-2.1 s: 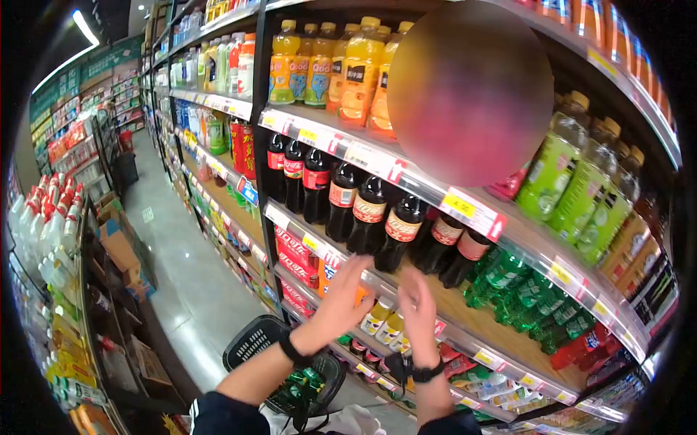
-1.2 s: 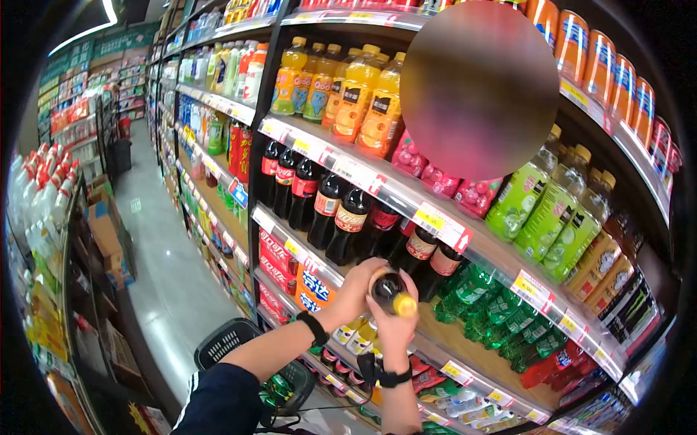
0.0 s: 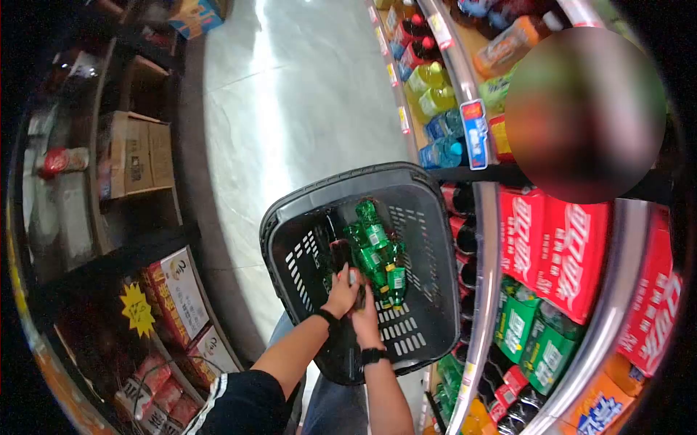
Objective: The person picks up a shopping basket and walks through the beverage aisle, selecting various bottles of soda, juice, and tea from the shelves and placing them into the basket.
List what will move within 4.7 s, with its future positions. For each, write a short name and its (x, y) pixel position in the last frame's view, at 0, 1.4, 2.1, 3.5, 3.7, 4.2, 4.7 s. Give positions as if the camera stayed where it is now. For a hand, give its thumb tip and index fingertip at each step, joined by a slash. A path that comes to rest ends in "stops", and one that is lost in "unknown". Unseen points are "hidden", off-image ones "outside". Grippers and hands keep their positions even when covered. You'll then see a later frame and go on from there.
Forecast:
cola bottle with beige label: (355, 289) (362, 238) stops
cola bottle with beige label: hidden hidden hidden (376, 275) (388, 247) (400, 235) (400, 235)

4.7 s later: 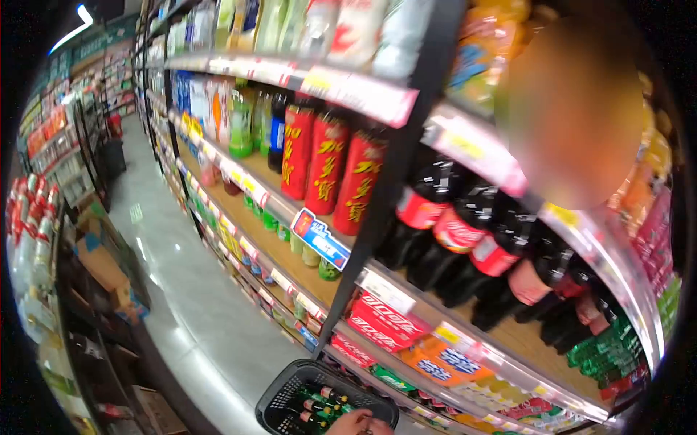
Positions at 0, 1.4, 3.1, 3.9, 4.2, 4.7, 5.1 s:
black plastic shopping basket: (325, 405) (325, 405) (325, 405) (313, 407) (298, 395) (293, 388) (289, 380)
cola bottle with beige label: (524, 285) (538, 394) (294, 413) (272, 389) stops
left hand: (367, 422)/(372, 416) (538, 403)/(570, 372) (303, 434)/(303, 430) outside/(282, 430) (256, 411)/(260, 410) (265, 413)/(269, 403) (323, 422)/(328, 404)
right hand: (360, 434)/(358, 426) (579, 392)/(566, 370) (312, 431)/(312, 430) outside (348, 432)/(351, 430) (338, 417)/(340, 418) (396, 394)/(391, 388)

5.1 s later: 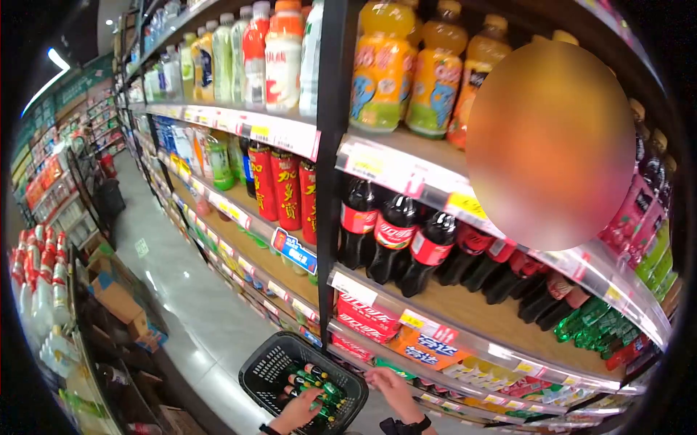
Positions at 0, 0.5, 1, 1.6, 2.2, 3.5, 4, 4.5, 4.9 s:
cola bottle with red label: (428, 253) (435, 237) (447, 272) (330, 406) (297, 408) hidden hidden hidden hidden
cola bottle with red label: (391, 239) (391, 239) (391, 239) (391, 239) (391, 239) (391, 239) (391, 239) (396, 226) (398, 231)
left hand: (320, 408)/(322, 392) (447, 291)/(438, 238) (444, 305)/(442, 258) (316, 414)/(330, 390) (296, 413)/(301, 404) unknown
right hand: (375, 377)/(371, 372) (440, 240)/(464, 215) (438, 299)/(466, 261) (330, 411)/(333, 392) (296, 419)/(305, 407) unknown

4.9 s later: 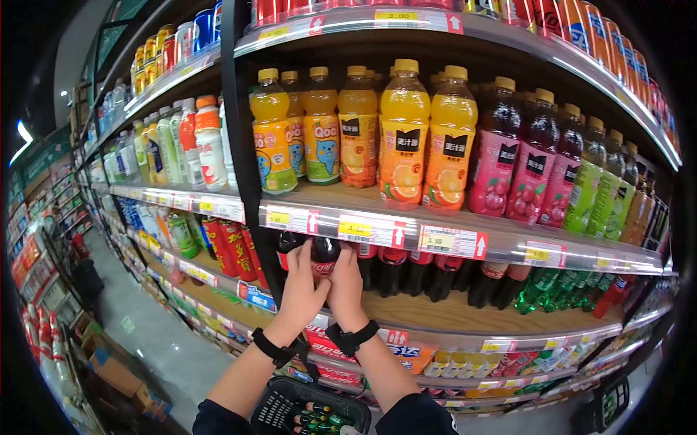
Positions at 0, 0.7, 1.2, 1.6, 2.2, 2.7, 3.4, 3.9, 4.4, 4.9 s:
cola bottle with red label: (323, 261) (360, 316) (332, 419) (331, 432) outside (327, 432) (319, 426) hidden hidden hidden
left hand: (322, 279)/(309, 241) (357, 336)/(365, 300) (332, 430)/(343, 407) outside/(330, 424) outside outside/(323, 431) (310, 423)/(310, 419) (271, 434)/(273, 423) (274, 418)/(279, 403) (248, 403)/(254, 391)
right hand: (314, 266)/(344, 238) (344, 328)/(369, 302) (345, 412)/(334, 400) (320, 416)/(314, 418) outside outside/(334, 429) outside (284, 416)/(282, 407) unknown

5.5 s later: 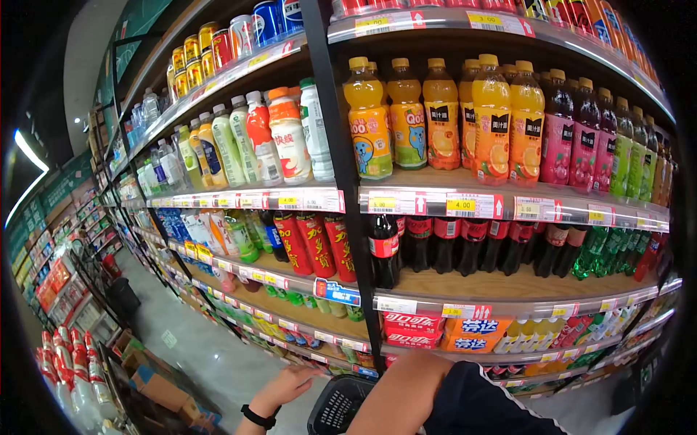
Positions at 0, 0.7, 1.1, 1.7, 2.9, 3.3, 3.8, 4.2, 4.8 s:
cola bottle with red label: (384, 250) (384, 250) (384, 250) (384, 249) (411, 244) (421, 291) (359, 384) (359, 421) (360, 418)
left hand: (314, 381)/(323, 371) (335, 387)/(342, 375) (335, 392)/(341, 379) (343, 388)/(350, 371) (421, 239)/(407, 222) (446, 311)/(452, 287) (407, 403)/(407, 381) (388, 431)/(390, 424) outside

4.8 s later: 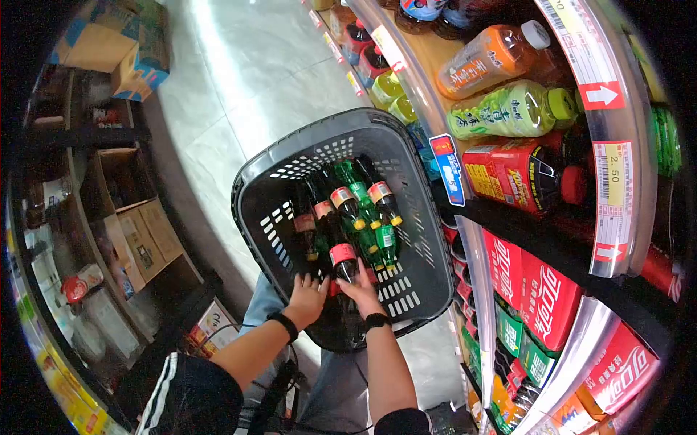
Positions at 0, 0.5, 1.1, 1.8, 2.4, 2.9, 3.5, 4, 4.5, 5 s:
black plastic shopping basket: (343, 228) (347, 230) (351, 225) (341, 208) (299, 149) stops
cola bottle with red label: (343, 258) (334, 244) stops
left hand: (320, 298)/(325, 278) (296, 322)/(302, 302) (288, 313)/(296, 295) (272, 267)/(274, 254) unknown
right hand: (343, 282)/(359, 262) (397, 321)/(420, 310) (387, 322)/(395, 319) (370, 304)/(380, 310) unknown

